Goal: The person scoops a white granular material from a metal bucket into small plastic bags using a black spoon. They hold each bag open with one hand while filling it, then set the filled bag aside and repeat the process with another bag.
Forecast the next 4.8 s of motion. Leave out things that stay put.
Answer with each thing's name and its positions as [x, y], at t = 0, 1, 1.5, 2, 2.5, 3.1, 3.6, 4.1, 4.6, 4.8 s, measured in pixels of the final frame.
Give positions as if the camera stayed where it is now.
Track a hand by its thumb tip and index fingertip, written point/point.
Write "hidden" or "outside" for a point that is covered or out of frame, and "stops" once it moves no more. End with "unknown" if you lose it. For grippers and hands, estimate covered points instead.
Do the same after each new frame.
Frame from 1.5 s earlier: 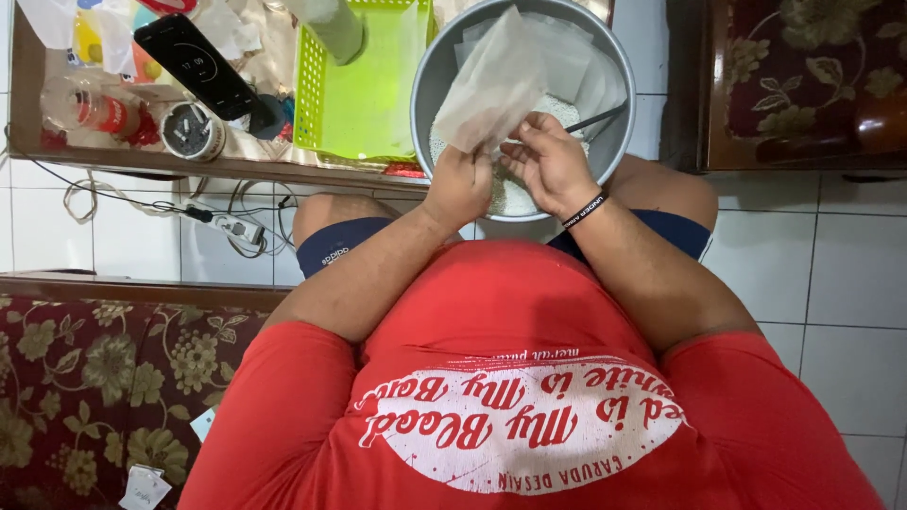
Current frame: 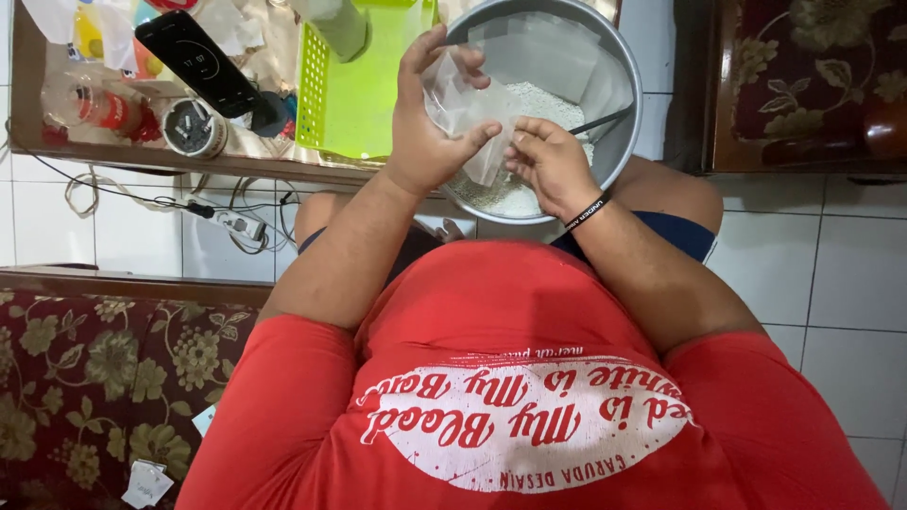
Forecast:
small clear plastic bag: [471, 116] [475, 109] [487, 121] [488, 133] [487, 133] [480, 119] [476, 129] [497, 129] [479, 63] [480, 78]
left hand: [497, 124]/[443, 30] [504, 134]/[447, 50] [519, 149]/[471, 77] [525, 164]/[484, 95] [528, 167]/[485, 93] [511, 152]/[461, 65] [443, 182]/[440, 47] [496, 139]/[532, 81] [507, 96]/[499, 30] [513, 104]/[506, 42]
right hand: [514, 135]/[513, 123] [514, 140]/[513, 127] [516, 144]/[519, 132] [512, 134]/[523, 132] [518, 131]/[521, 132] [522, 129]/[527, 135] [534, 132]/[539, 140] [559, 81]/[562, 87] [554, 105]/[559, 59] [487, 178]/[527, 73]

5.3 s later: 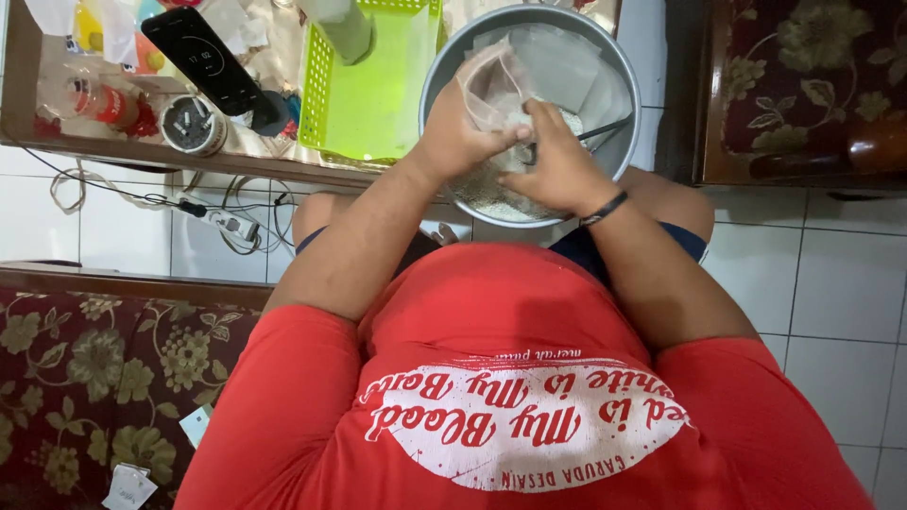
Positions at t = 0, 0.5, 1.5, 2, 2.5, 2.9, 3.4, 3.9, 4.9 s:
small clear plastic bag: [497, 96] [530, 130] [508, 103] [504, 102] [504, 97] [505, 102] stops
black spoon: [599, 130] [584, 136] [564, 144] [563, 154] [552, 143] [605, 108] [610, 79] [548, 155] [593, 109]
left hand: [529, 129]/[512, 47] [534, 173]/[551, 82] [506, 131]/[498, 72] [500, 126]/[496, 67] [500, 127]/[497, 67] [501, 128]/[497, 66] [500, 128]/[497, 70] [499, 130]/[496, 68] [491, 130]/[496, 74]
right hand: [497, 179]/[522, 103] [556, 166]/[542, 163] [594, 138]/[595, 134] [599, 153]/[599, 153] [589, 152]/[583, 148] [647, 121]/[640, 112] [648, 100]/[647, 83] [583, 162]/[571, 154] [631, 113]/[625, 106]

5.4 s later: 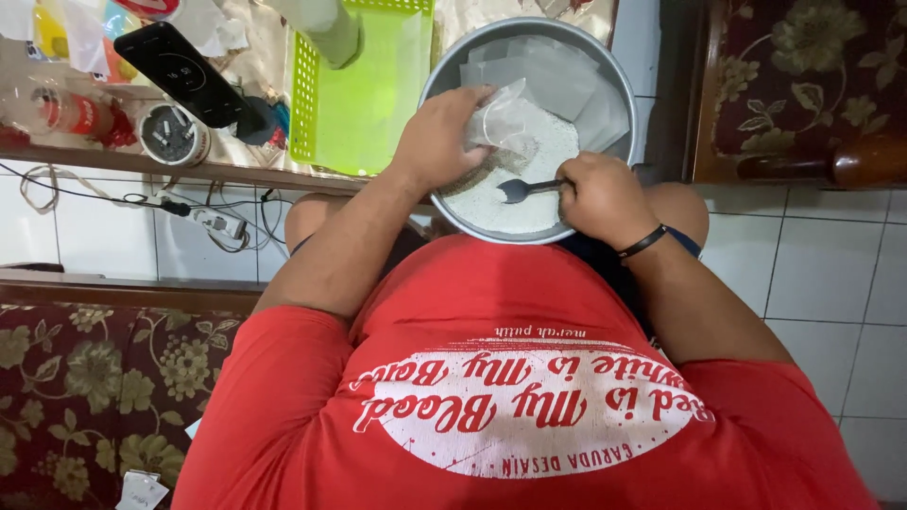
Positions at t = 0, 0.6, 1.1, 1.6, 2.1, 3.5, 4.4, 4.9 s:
black spoon: [540, 186] [599, 123] [559, 168] [539, 191] [599, 119] [613, 120] [523, 209] [609, 120]
right hand: [571, 187]/[564, 183] [644, 140]/[636, 124] [592, 174]/[585, 165] [569, 191]/[561, 186] [641, 137]/[633, 123] [657, 132]/[650, 118] [549, 205]/[542, 202] [653, 135]/[646, 120]

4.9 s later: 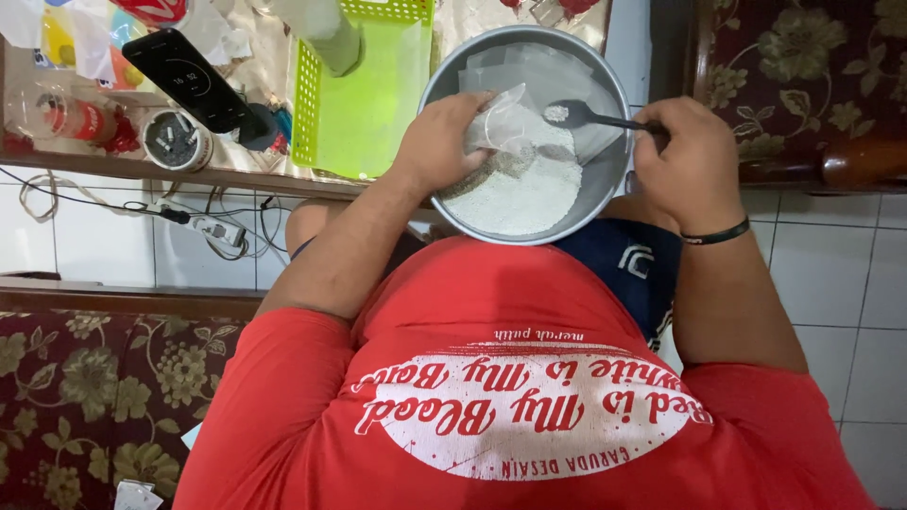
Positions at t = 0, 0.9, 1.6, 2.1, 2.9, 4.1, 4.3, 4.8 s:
black spoon: [604, 120] [523, 210] [599, 108] [521, 188] [597, 119] [591, 142] [601, 111] [539, 197]
right hand: [647, 135]/[639, 121] [552, 208]/[544, 207] [638, 123]/[632, 112] [547, 193]/[542, 187] [635, 136]/[629, 124] [629, 152]/[620, 141] [639, 130]/[635, 116] [570, 198]/[565, 195]

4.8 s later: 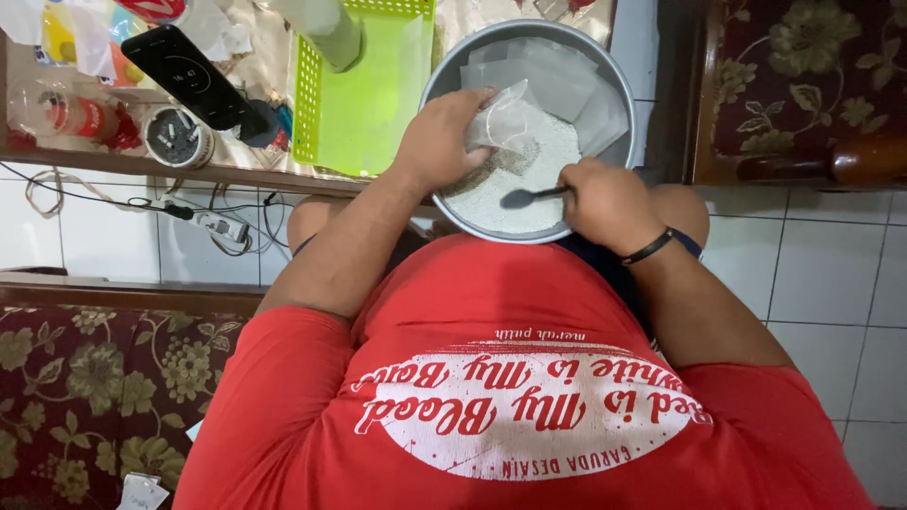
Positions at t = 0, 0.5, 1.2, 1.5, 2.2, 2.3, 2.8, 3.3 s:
black spoon: [543, 194] [573, 171] [563, 165] [525, 200] [603, 112] [601, 103] [520, 182] [546, 200]
right hand: [574, 195]/[569, 191] [613, 173]/[600, 164] [597, 172]/[591, 168] [553, 200]/[546, 200] [645, 131]/[641, 117] [643, 125]/[638, 111] [551, 187]/[544, 181] [582, 198]/[568, 192]

